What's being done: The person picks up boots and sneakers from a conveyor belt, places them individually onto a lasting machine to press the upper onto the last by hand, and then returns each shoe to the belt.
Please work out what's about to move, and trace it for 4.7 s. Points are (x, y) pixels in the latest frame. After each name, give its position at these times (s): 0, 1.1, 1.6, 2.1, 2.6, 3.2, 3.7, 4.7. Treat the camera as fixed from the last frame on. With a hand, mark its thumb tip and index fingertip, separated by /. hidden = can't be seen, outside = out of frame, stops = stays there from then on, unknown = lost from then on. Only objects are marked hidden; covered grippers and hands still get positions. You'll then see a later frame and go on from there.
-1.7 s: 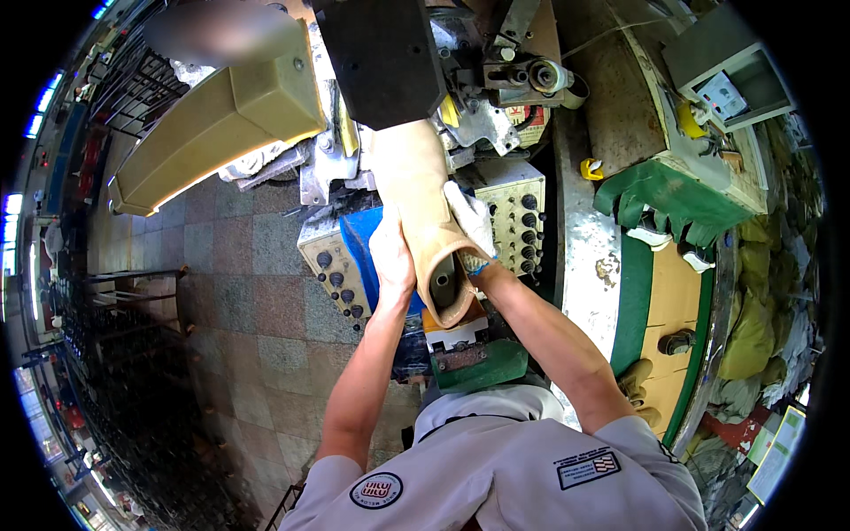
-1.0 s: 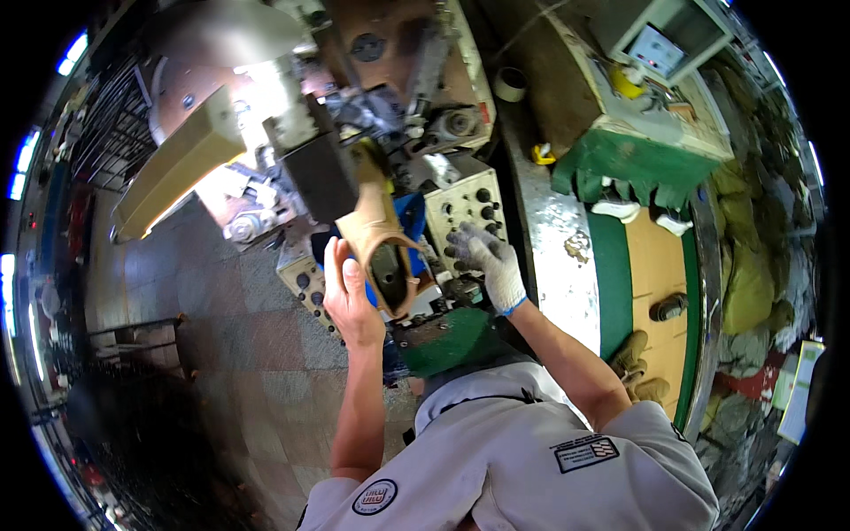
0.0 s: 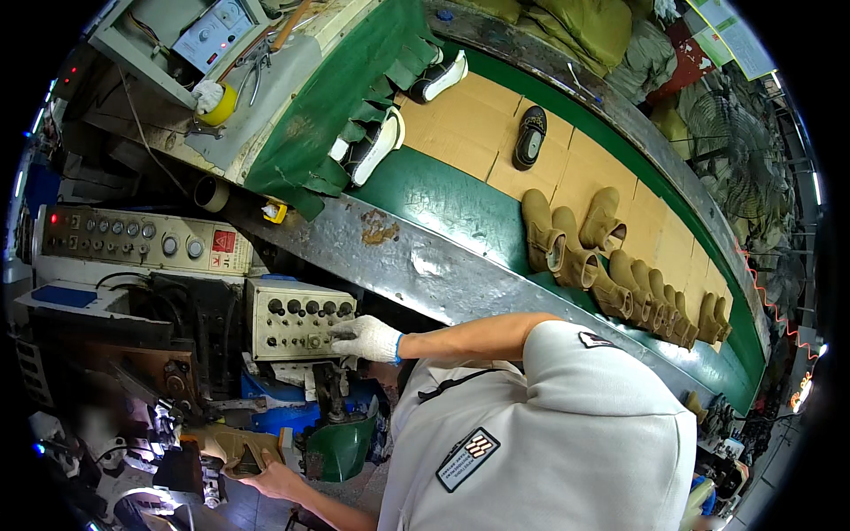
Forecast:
tan suede boot: (236, 449) (248, 470) (292, 444) (389, 313) (519, 215) stops
black sneaker with yellow laces: (372, 146) (372, 146) (372, 146) (372, 146) (372, 146) (387, 156) (344, 289) (437, 254)
left hand: (263, 452)/(231, 462) (270, 499)/(259, 479) (304, 439)/(271, 412) (345, 311)/(340, 298) (321, 422)/(309, 421) (323, 424)/(317, 424) (315, 409)/(309, 407) (344, 456)/(341, 456)
right hand: (334, 346)/(333, 331) (266, 399)/(259, 402) (288, 372)/(259, 376) (383, 264)/(370, 259) (499, 212)/(508, 210) (374, 170)/(383, 168) (355, 275)/(341, 282) (433, 246)/(454, 224)

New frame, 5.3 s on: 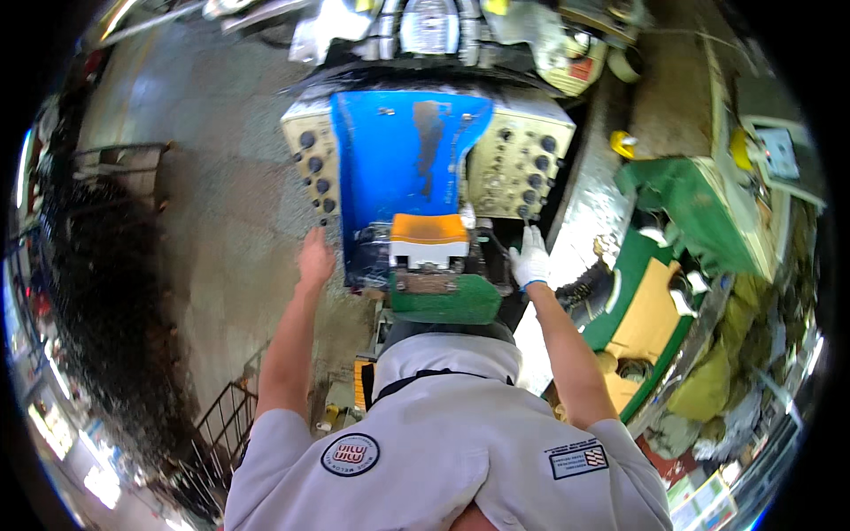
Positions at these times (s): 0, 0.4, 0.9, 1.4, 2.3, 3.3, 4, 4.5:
left hand: (326, 247)/(319, 229) (333, 248)/(328, 225) (338, 251)/(333, 232) (319, 216)/(315, 205) (454, 254)/(433, 228) (465, 248)/(444, 222) (456, 257)/(433, 233) (452, 257)/(428, 235)
right hand: (514, 249)/(529, 228) (517, 259)/(522, 232) (513, 263)/(518, 243) (516, 249)/(530, 229) (578, 53)/(583, 35) (571, 39)/(572, 37) (573, 35)/(571, 38) (577, 42)/(580, 33)

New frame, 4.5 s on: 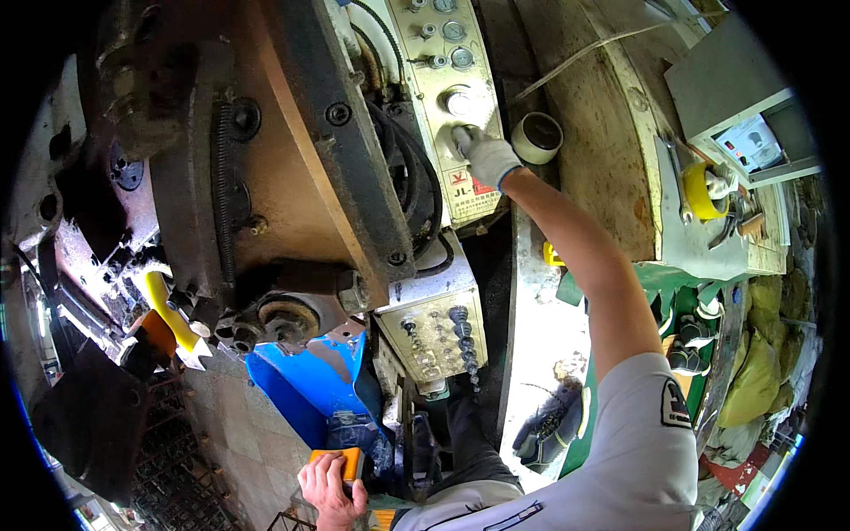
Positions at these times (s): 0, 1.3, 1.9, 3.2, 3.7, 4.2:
black sneaker with yellow laces: (551, 422) (551, 422) (567, 421) (552, 416) (558, 415) (431, 453)
round silver dial knob: (460, 141) (467, 145) (480, 159) stops
left hand: (360, 480)/(342, 462) (361, 481)/(340, 461) (351, 472)/(338, 455) (359, 466)/(342, 456) (364, 467)/(345, 455) (323, 454)/(325, 416)
right hand: (467, 150)/(468, 133) (448, 157)/(475, 141) (538, 422)/(543, 416) (549, 418)/(567, 412) (551, 418)/(568, 409) (466, 459)/(432, 429)

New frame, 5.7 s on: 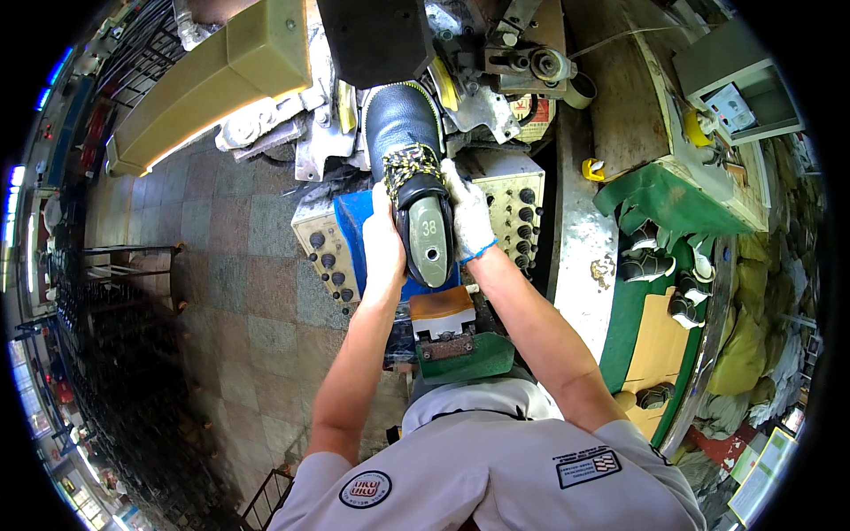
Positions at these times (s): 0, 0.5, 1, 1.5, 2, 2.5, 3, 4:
black sneaker with yellow laces: (412, 179) (414, 176) (410, 174) (403, 168) (362, 208) (414, 181) (416, 197) (402, 293)
black sneaker with yellow laces: (647, 265) (647, 265) (647, 265) (647, 265) (647, 265) (646, 280) (621, 306) (428, 192)
left hand: (374, 186)/(408, 191) (378, 188)/(410, 187) (368, 196)/(389, 201) (435, 219)/(380, 188) (372, 208)/(338, 191) (413, 215)/(373, 193) (431, 227)/(392, 201) (376, 180)/(358, 159)
right hand: (446, 161)/(424, 176) (446, 164)/(426, 183) (465, 176)/(445, 188) (587, 324)/(572, 321) (619, 324)/(610, 326) (637, 274)/(638, 272) (633, 308)/(607, 286) (454, 172)/(433, 163)

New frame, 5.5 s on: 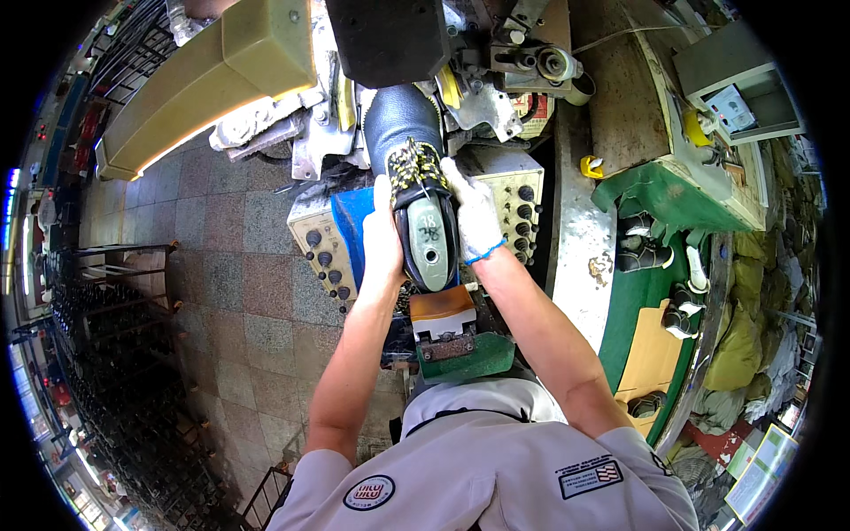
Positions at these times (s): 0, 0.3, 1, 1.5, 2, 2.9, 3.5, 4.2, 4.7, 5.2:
black sneaker with yellow laces: (402, 300) (402, 300) (400, 285) (379, 317) (506, 333) (618, 350) (636, 363) stops
black sneaker with yellow laces: (416, 179) (416, 180) (418, 204) (418, 204) (418, 204) (418, 204) (418, 204) hidden hidden hidden
black sneaker with yellow laces: (644, 256) (644, 256) (644, 256) (644, 256) (644, 256) (644, 256) (639, 277) (459, 238) (409, 184) (410, 180)
left hand: (374, 182)/(414, 189) (380, 183)/(419, 188) (425, 300)/(388, 293) (397, 335)/(378, 317) (446, 323)/(433, 294) (571, 313)/(566, 295) (541, 316)/(534, 305) (398, 202)/(390, 197) (371, 195)/(386, 189) (372, 196)/(382, 179)
right hand: (446, 162)/(427, 172) (445, 167)/(429, 180) (575, 263)/(557, 253) (572, 270)/(553, 253) (553, 281)/(511, 263) (637, 312)/(639, 319) (636, 290)/(627, 279) (488, 223)/(468, 208) (437, 176)/(428, 164) (440, 170)/(427, 168)

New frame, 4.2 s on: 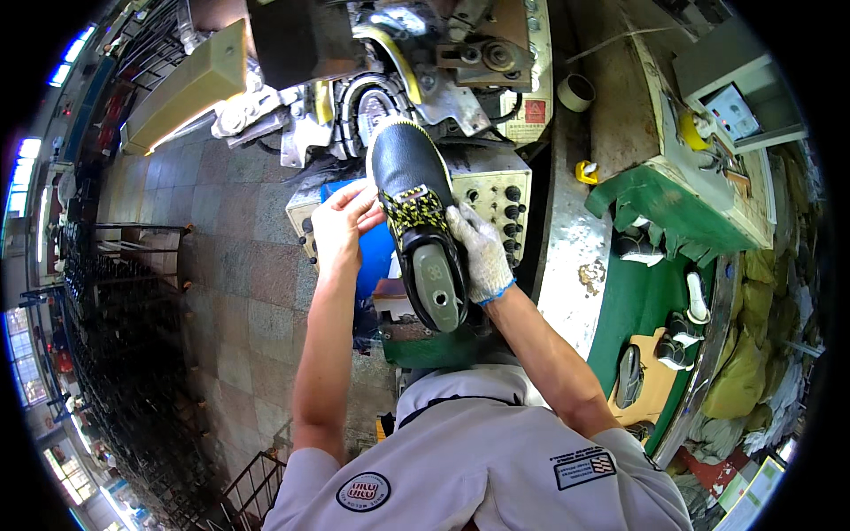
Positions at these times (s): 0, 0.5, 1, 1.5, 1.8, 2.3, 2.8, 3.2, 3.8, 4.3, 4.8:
black sneaker with yellow laces: hidden hidden hidden hidden hidden (402, 292) (351, 284) (550, 328) (607, 359) (607, 370) (590, 393)
black sneaker with yellow laces: (418, 223) (375, 172) (376, 169) (372, 173) (373, 186) (373, 186) (373, 186) (373, 186) (373, 186) hidden hidden
left hand: (371, 190)/(367, 186) (350, 183)/(366, 179) (351, 185)/(364, 171) (352, 177)/(386, 182) (375, 238)/(370, 229) (412, 286)/(398, 268) (350, 348)/(304, 307) (544, 303)/(542, 270) (651, 321)/(641, 324) (619, 313)/(603, 308) (545, 306)/(534, 307)
right hand: (450, 211)/(438, 199) (407, 167)/(404, 158) (412, 163)/(403, 161) (412, 166)/(405, 166) (478, 203)/(469, 186) (538, 261)/(534, 246) (409, 333)/(422, 265) (600, 310)/(566, 276) (649, 367)/(643, 323) (633, 352)/(634, 353) (660, 358)/(656, 363)

